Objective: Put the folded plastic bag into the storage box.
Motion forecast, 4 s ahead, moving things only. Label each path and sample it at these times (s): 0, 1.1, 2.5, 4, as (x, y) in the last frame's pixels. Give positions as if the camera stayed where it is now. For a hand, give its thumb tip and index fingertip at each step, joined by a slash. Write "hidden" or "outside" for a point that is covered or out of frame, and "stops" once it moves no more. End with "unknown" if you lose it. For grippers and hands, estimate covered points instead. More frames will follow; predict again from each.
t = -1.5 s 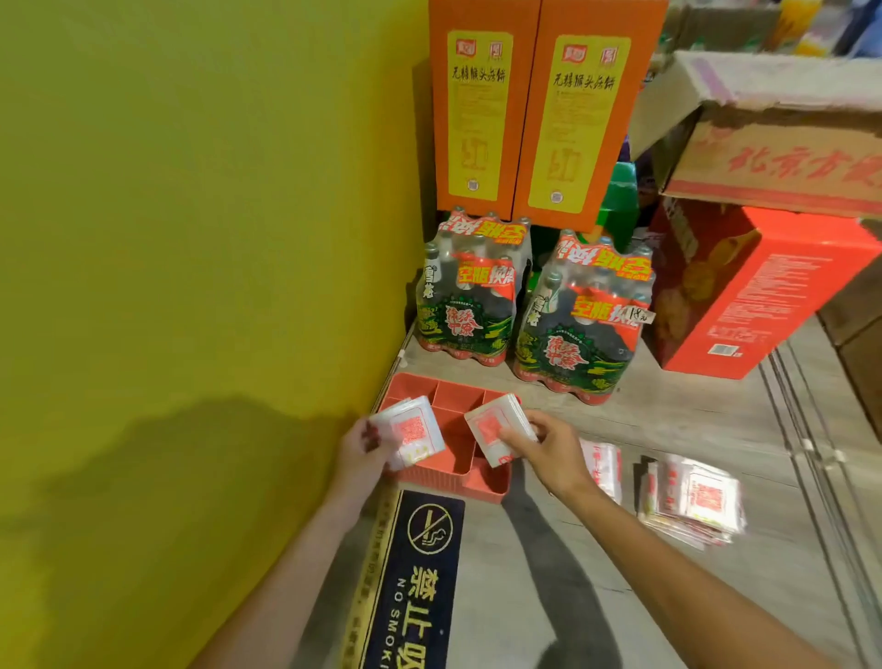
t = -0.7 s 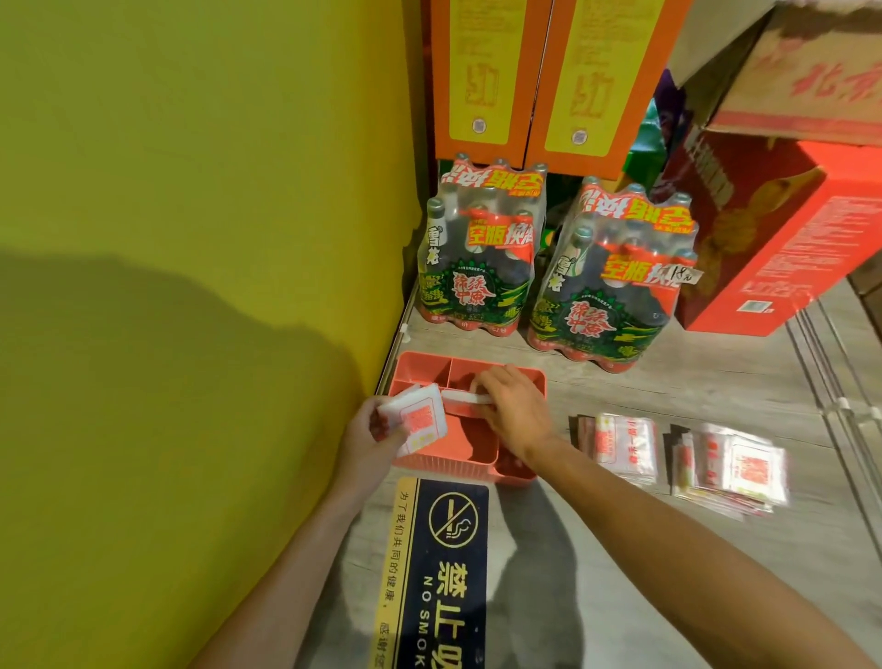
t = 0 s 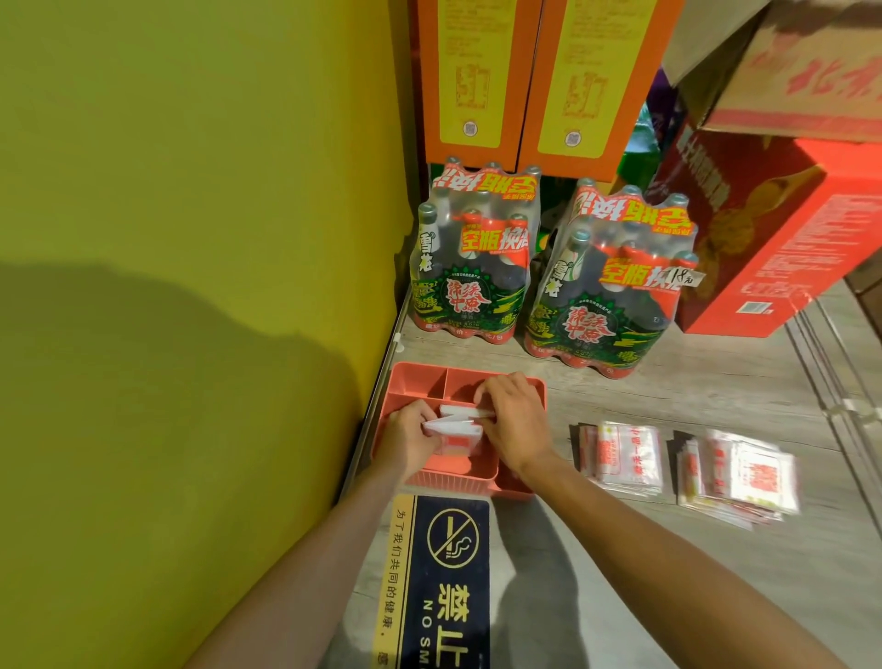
folded white and red plastic bag: (452, 432) (463, 426) (463, 450) (463, 447)
left hand: (441, 442)/(438, 431) (437, 449)/(454, 425) (450, 446)/(468, 425) (633, 464)/(637, 433)
right hand: (480, 418)/(477, 404) (485, 437)/(484, 395) (548, 452)/(545, 404) (671, 485)/(663, 447)

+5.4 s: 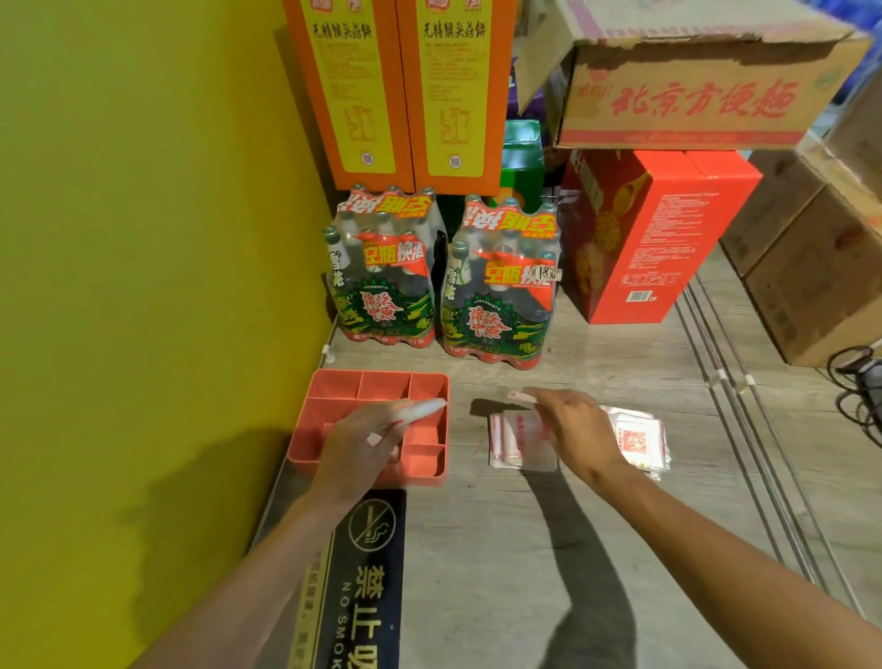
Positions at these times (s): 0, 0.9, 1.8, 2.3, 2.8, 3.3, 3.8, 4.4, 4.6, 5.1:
folded white and red plastic bag: (526, 403) (381, 373) (386, 387) stops
folded white and red plastic bag: (418, 411) (297, 395) (335, 391) (385, 375) (397, 370) (388, 376) stops
left hand: (406, 430)/(405, 404) (278, 409)/(275, 410) (325, 395)/(326, 380) (367, 378)/(365, 371) (383, 381)/(371, 374) (372, 383)/(371, 368) (367, 382)/(363, 372) (362, 380)/(373, 361) (381, 379)/(395, 352) (497, 442)/(515, 413)
right hand: (547, 415)/(527, 390) (398, 375)/(387, 353) (402, 380)/(398, 371) (398, 390)/(398, 381) (397, 382)/(392, 369) (397, 370)/(392, 369) (398, 392)/(401, 368) (405, 380)/(410, 353) (450, 378)/(450, 348) (537, 462)/(533, 426)

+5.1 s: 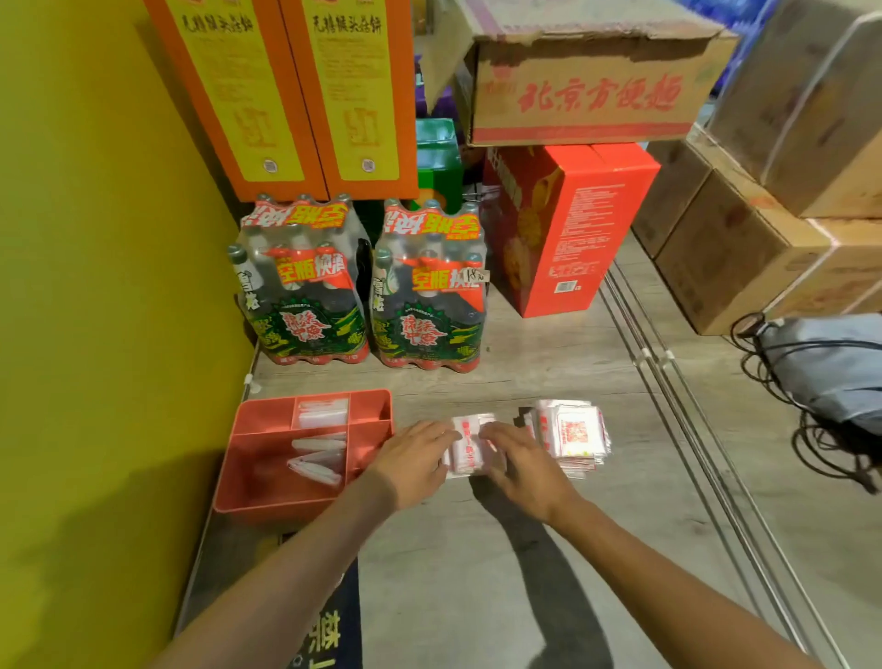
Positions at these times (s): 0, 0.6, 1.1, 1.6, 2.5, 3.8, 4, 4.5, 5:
folded white and red plastic bag: hidden hidden (476, 444) (477, 448) (333, 386) (305, 413) stops
folded white and red plastic bag: (470, 441) (471, 434) (432, 434) (399, 445) (235, 427) (227, 409) (230, 407) (238, 414) (297, 397)
left hand: (445, 457)/(461, 423) (464, 451)/(452, 432) (423, 441)/(422, 422) (391, 451)/(387, 431) (223, 439)/(209, 420) (218, 424)/(199, 402) (220, 422)/(202, 400) (231, 424)/(212, 407) (285, 409)/(276, 392)
right hand: (487, 470)/(480, 432) (489, 467)/(479, 435) (475, 456)/(487, 431) (468, 468)/(496, 423) (341, 390)/(340, 372) (316, 410)/(307, 394) (319, 414)/(317, 404) (332, 411)/(321, 414) (315, 414)/(317, 371)

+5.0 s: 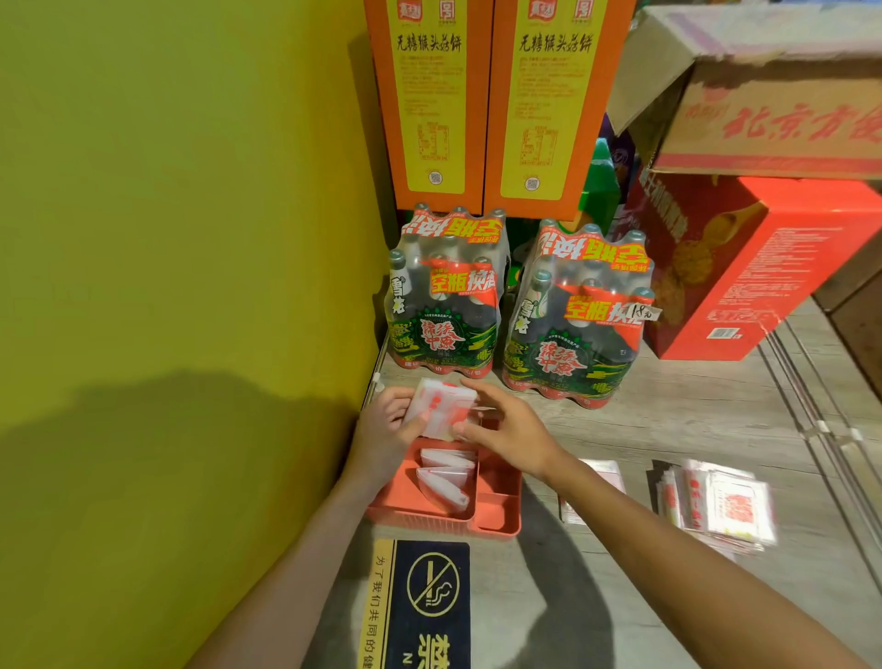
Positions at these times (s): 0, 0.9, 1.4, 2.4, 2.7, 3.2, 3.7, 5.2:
folded white and red plastic bag: (441, 410) (473, 409) (464, 414) (461, 418) (464, 418) (455, 426) (445, 428) (449, 433)
left hand: (429, 419)/(422, 401) (433, 437)/(444, 411) (432, 429)/(437, 417) (427, 431)/(419, 424) (430, 435)/(439, 424) (427, 429)/(437, 421) (437, 434)/(439, 427) (569, 505)/(579, 454)
right hand: (458, 431)/(460, 385) (483, 414)/(482, 401) (472, 423)/(471, 408) (468, 414)/(479, 421) (471, 410)/(474, 414) (466, 420)/(464, 422) (455, 431)/(451, 416) (595, 517)/(595, 473)

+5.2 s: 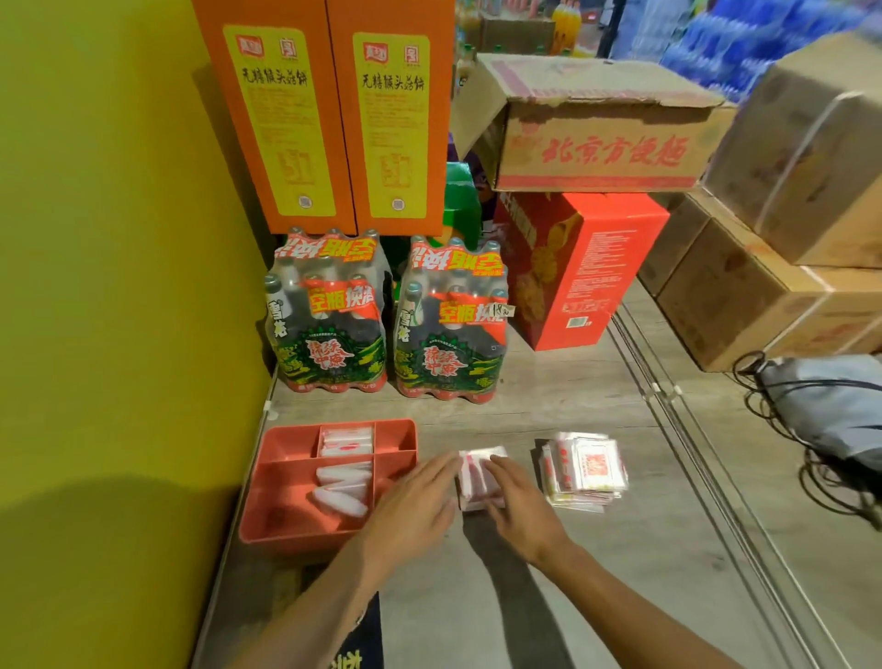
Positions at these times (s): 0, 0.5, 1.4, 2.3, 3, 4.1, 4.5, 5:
folded white and red plastic bag: (480, 475) (486, 472) (398, 470) (329, 487) (276, 415) (299, 442) (291, 446) (279, 454)
folded white and red plastic bag: hidden hidden (484, 480) (491, 468) (388, 427) (347, 426) (306, 449) (277, 414)
left hand: (456, 493)/(461, 445) (475, 490)/(477, 472) (384, 484)/(380, 456) (308, 507)/(306, 486) (252, 426)/(256, 413) (276, 446)/(283, 422) (289, 433)/(290, 410) (255, 433)/(243, 427)
right hand: (485, 500)/(482, 461) (491, 524)/(491, 471) (454, 495)/(481, 460) (498, 491)/(484, 455) (396, 425)/(386, 403) (352, 420)/(346, 400) (302, 441)/(300, 430) (330, 432)/(316, 407)

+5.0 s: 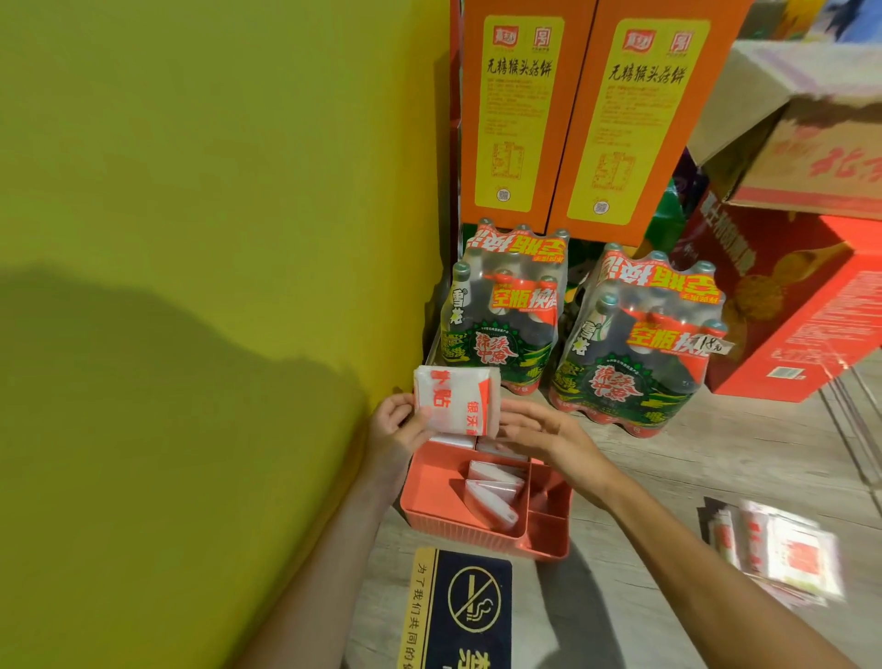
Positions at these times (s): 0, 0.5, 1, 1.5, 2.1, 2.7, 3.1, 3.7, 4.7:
folded white and red plastic bag: (458, 400) (466, 401) (467, 397) (475, 396) (448, 411) (453, 414) (454, 411) (455, 415) (451, 433)
left hand: (432, 413)/(421, 403) (430, 411)/(425, 394) (441, 448)/(447, 428) (441, 448)/(445, 442) (426, 455)/(438, 436) (416, 432)/(423, 410) (425, 419)/(429, 411) (427, 419)/(434, 419) (429, 432)/(438, 433)
right hand: (509, 433)/(496, 404) (488, 399)/(479, 386) (487, 390)/(478, 377) (493, 392)/(485, 379) (467, 402)/(464, 405) (467, 398)/(465, 401) (470, 396)/(471, 402) (469, 399)/(461, 400) (474, 429)/(462, 428)

